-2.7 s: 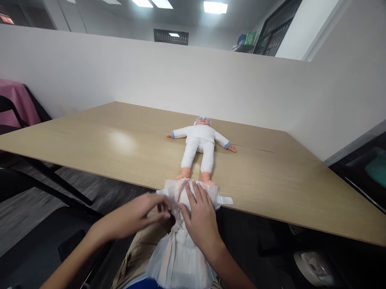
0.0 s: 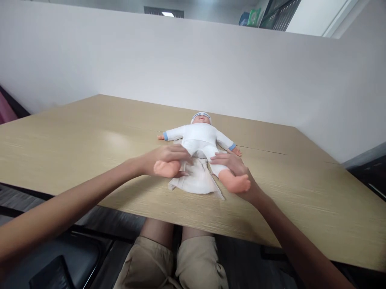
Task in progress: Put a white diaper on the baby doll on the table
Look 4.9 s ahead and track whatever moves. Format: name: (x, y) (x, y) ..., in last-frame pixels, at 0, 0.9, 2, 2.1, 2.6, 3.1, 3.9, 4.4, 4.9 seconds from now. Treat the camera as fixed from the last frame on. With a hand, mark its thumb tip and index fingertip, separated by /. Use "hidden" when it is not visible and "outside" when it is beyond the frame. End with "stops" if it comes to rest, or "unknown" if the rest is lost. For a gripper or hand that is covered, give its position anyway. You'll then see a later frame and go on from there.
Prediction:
white diaper: (196, 175) (196, 175) (198, 146) (198, 147) (198, 157) (198, 158) (196, 155) (196, 154) (195, 148)
left hand: (186, 174)/(194, 166) (180, 194)/(185, 180) (190, 130)/(188, 134) (189, 127)/(188, 127) (220, 151)/(216, 144) (219, 155)/(216, 144) (217, 156)/(215, 142) (216, 155)/(217, 139) (177, 144)/(176, 140)
right hand: (219, 170)/(209, 161) (207, 196)/(205, 177) (217, 140)/(217, 144) (221, 143)/(222, 145) (223, 157)/(228, 161) (222, 159)/(229, 161) (216, 142)/(222, 150) (213, 153)/(208, 142) (212, 150)/(208, 142)

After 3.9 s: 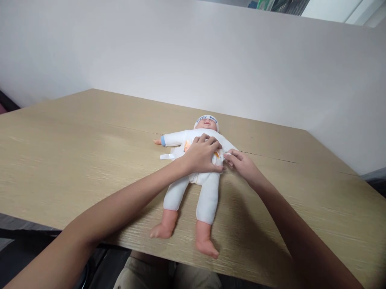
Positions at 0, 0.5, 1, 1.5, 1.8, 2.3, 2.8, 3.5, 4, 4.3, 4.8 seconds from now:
white diaper: (198, 172) (198, 173) (199, 163) (194, 166) (194, 167) (195, 165) (192, 163) (200, 164) stops
left hand: (222, 168)/(220, 150) (222, 168)/(222, 148) (175, 151)/(175, 146) (170, 150)/(167, 155) (179, 143)/(175, 151) (185, 137)/(187, 139) (184, 142)/(182, 142) (194, 180)/(183, 176) (193, 177)/(188, 176) (191, 176)/(185, 173) (192, 175)/(185, 170)
right hand: (222, 153)/(228, 161) (219, 167)/(213, 152) (218, 163)/(213, 153) (183, 151)/(187, 150) (184, 153)/(186, 143) (191, 142)/(187, 137) (198, 141)/(191, 136) (202, 183)/(207, 186) (201, 187)/(202, 182) (201, 183)/(206, 178) (206, 179)/(209, 179)

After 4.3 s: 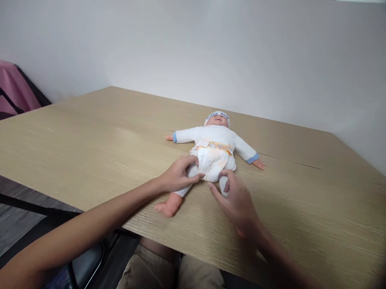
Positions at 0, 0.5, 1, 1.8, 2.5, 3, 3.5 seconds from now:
baby doll in white outfit: (214, 144) (214, 144) (214, 144) (213, 145) outside outside outside
white diaper: (212, 162) (211, 164) (212, 163) (211, 162) outside outside outside
left hand: (203, 173)/(197, 170) (204, 173)/(197, 167) (202, 162)/(203, 166) (193, 139)/(187, 127) outside outside outside
right hand: (212, 181)/(218, 177) (218, 177)/(221, 178) (219, 175)/(221, 181) (237, 151)/(245, 139) (281, 262)/(261, 224) outside/(199, 280) outside

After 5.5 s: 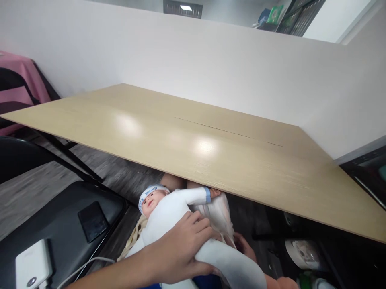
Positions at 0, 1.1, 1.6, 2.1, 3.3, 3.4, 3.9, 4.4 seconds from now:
baby doll in white outfit: (176, 226) (178, 231) (181, 234) (179, 233) (176, 256) (181, 259) (219, 207) (213, 167)
white diaper: (217, 218) hidden hidden (199, 193) (204, 191) (204, 191) hidden hidden
left hand: (225, 278)/(222, 244) outside/(218, 257) outside/(219, 259) outside/(217, 258) (142, 262)/(138, 240) (139, 271)/(140, 242) (182, 182)/(185, 165) (177, 164)/(174, 156)

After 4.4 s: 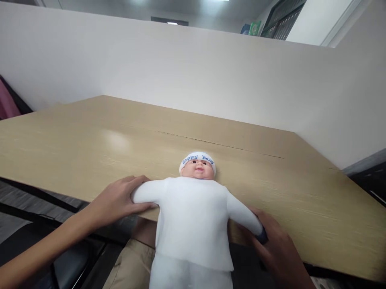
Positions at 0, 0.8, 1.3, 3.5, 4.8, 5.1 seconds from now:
baby doll in white outfit: (194, 233) (198, 151) stops
white diaper: hidden hidden hidden outside (182, 275) (183, 274)
left hand: (153, 202)/(151, 187) (178, 138)/(171, 134) (180, 137)/(174, 130) outside (169, 261)/(174, 248) (170, 261)/(175, 249)
right hand: (243, 223)/(241, 211) (222, 149)/(225, 148) (224, 147)/(228, 145) unknown

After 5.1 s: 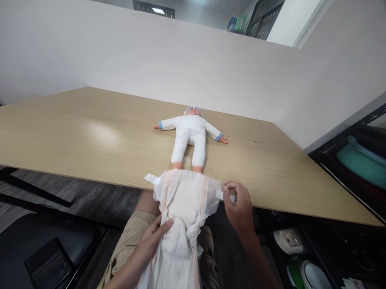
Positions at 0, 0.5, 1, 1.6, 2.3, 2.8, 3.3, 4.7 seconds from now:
baby doll in white outfit: (191, 131) (191, 131) (191, 131) (191, 127) (195, 113) (198, 107) (191, 111) (188, 123)
white diaper: (182, 226) (181, 230) (180, 204) (177, 201) (186, 182) hidden hidden (185, 153)
left hand: (172, 216)/(175, 212) (177, 221)/(180, 212) (156, 168)/(168, 159) (185, 163)/(202, 162) (202, 125)/(206, 120) (203, 117)/(201, 113) (196, 127)/(201, 121) (172, 157)/(175, 154)
right hand: (226, 187)/(226, 190) (171, 202)/(171, 180) (171, 201)/(172, 178) (174, 201)/(173, 178) (178, 168)/(178, 153) unknown

